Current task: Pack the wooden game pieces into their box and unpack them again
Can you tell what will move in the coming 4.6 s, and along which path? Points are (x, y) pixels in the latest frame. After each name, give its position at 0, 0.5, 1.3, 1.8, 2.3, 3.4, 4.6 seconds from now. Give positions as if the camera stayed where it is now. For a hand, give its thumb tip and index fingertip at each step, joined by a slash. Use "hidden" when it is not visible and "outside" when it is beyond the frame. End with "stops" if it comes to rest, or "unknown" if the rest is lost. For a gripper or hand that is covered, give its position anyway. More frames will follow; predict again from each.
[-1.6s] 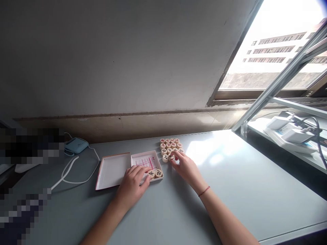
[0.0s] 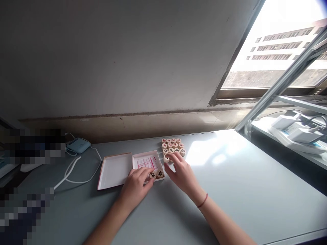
wooden piece with black character: (153, 174) (155, 171) (180, 158) (181, 160) (180, 158) stops
wooden piece with black character: (160, 174) (160, 174) (160, 174) (160, 174) (160, 174) (161, 172) (184, 161)
left hand: (153, 177)/(156, 172) (155, 173)/(154, 171) (154, 175)/(154, 176) (154, 173)/(154, 169) (155, 174)/(156, 171) (160, 174)/(157, 172) (159, 172)/(162, 174)
right hand: (168, 164)/(165, 159) (163, 173)/(157, 173) (178, 161)/(177, 163) (175, 163)/(174, 163) (183, 162)/(181, 160) (162, 179)/(160, 171) (176, 161)/(175, 163)

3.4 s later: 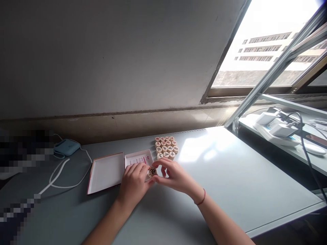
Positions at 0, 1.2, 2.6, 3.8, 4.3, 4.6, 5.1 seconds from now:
white box tray: (139, 165) (139, 165) (139, 165) (143, 169) (143, 167) (143, 160) (142, 158)
folded red-lined board sheet: (137, 161) (137, 161) (137, 161) (140, 154) (174, 178) (172, 175) (176, 173)
wooden piece with black character: (153, 171) (176, 159) (178, 156) hidden (177, 155) stops
left hand: (153, 173)/(150, 171) (152, 172)/(154, 173) (149, 171)/(152, 166) (128, 169)/(129, 158) (125, 168)/(129, 158) (127, 162)/(130, 153) (140, 173)/(139, 180)
right hand: (155, 178)/(152, 171) (168, 159)/(168, 162) (179, 160)/(183, 160) (151, 155)/(148, 155) (177, 175)/(174, 170) (173, 178)/(170, 173) (157, 183)/(158, 188)

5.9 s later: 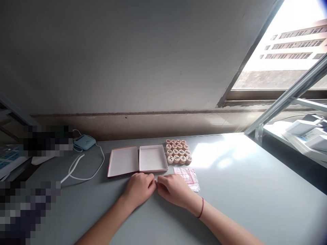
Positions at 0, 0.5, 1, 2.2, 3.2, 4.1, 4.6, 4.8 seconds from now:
white box tray: (153, 159) (153, 159) (153, 159) (153, 162) (158, 191) (159, 195) stops
folded red-lined board sheet: (187, 178) (187, 178) (187, 178) (180, 176) (154, 191) stops
wooden piece with red character: (168, 142) (168, 142) (168, 142) (168, 142) (168, 142) (153, 173) (148, 180) (149, 179)
left hand: (152, 180)/(150, 187) (151, 183)/(147, 190) (151, 183)/(148, 190) (141, 178)/(148, 180) (142, 173)/(143, 173) (140, 173)/(141, 183) (147, 182)/(150, 173) (147, 183)/(152, 179)
right hand: (161, 184)/(164, 190) (160, 183)/(163, 187) (160, 183)/(164, 188) (185, 182)/(185, 185) (162, 173)/(159, 172) (154, 174)/(148, 169) (157, 180)/(150, 176) (158, 182)/(151, 181)

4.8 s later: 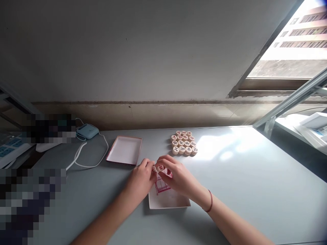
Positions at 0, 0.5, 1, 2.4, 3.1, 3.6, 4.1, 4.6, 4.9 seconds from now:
wooden piece with red character: (154, 169) (153, 170) hidden hidden hidden hidden (151, 160) hidden hidden
wooden piece with red character: (178, 133) (178, 133) (178, 132) (164, 159) (157, 165) (155, 161) (157, 158) stops
wooden piece with red character: (183, 133) (183, 133) (183, 133) (183, 133) (183, 133) (183, 133) (184, 133) (179, 128) (169, 159)
left hand: (151, 172)/(156, 168) (153, 173)/(156, 159) (150, 171)/(159, 164) (158, 165)/(162, 162) (151, 170)/(156, 161) (148, 165)/(154, 160) (154, 162)/(155, 148) (155, 152)/(158, 142) (165, 161)/(170, 152)
right hand: (163, 171)/(156, 170) (161, 170)/(151, 168) (177, 130)/(177, 128) (163, 155)/(163, 155) (160, 168)/(157, 168) (162, 159)/(162, 158) (182, 134)/(183, 132) (175, 131)/(175, 132) (166, 157)/(165, 157)

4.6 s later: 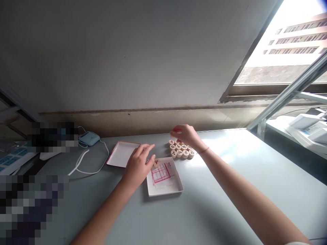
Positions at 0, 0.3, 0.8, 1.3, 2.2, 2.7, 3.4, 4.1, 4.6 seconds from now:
wooden piece with red character: (175, 133) (166, 161) (168, 159) (163, 162) stops
wooden piece with red character: (186, 137) (186, 137) (186, 137) (186, 137) (186, 137) (186, 137) (173, 141) (178, 153) (170, 162)
left hand: (153, 156)/(155, 146) (162, 165)/(167, 156) (164, 164)/(164, 167) (153, 165)/(156, 159) (150, 165)/(155, 160) (153, 166)/(154, 158) (161, 161)/(162, 150) (167, 162)/(171, 156) (168, 165)/(171, 166)
right hand: (171, 136)/(172, 137) (162, 160)/(162, 160) (170, 152)/(170, 154) (168, 166)/(159, 163) (164, 163)/(164, 165) (180, 137)/(180, 137) (172, 140)/(172, 139) (180, 149)/(178, 151) (175, 157)/(173, 154)

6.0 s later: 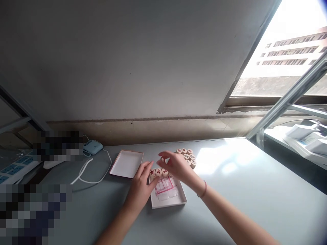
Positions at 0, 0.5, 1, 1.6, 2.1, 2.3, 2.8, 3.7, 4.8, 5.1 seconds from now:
wooden piece with red character: (161, 162) (154, 180) (154, 181) (154, 182) (153, 180) (153, 180) (153, 180) (153, 180) hidden hidden
wooden piece with red character: (179, 151) (179, 151) (179, 151) (179, 151) (179, 151) (179, 151) (179, 149) (158, 180) (154, 181) (154, 180)
wooden piece with red character: hidden hidden hidden hidden hidden hidden hidden (178, 150) (162, 182) (161, 180)
left hand: (155, 175)/(156, 164) (153, 181)/(156, 183) (153, 181)/(155, 184) (154, 184)/(158, 181) (170, 151)/(174, 151) (179, 149)/(180, 147) (178, 147)/(180, 147) (158, 184)/(162, 179) (156, 184)/(162, 172) (157, 184)/(162, 172)
right hand: (159, 160)/(158, 156) (164, 171)/(164, 171) (164, 182)/(158, 176) (168, 170)/(165, 170) (187, 152)/(184, 155) (190, 150)/(188, 153) (192, 150)/(190, 153) (178, 152)/(176, 150) (165, 185)/(162, 185) (165, 181)/(164, 180)

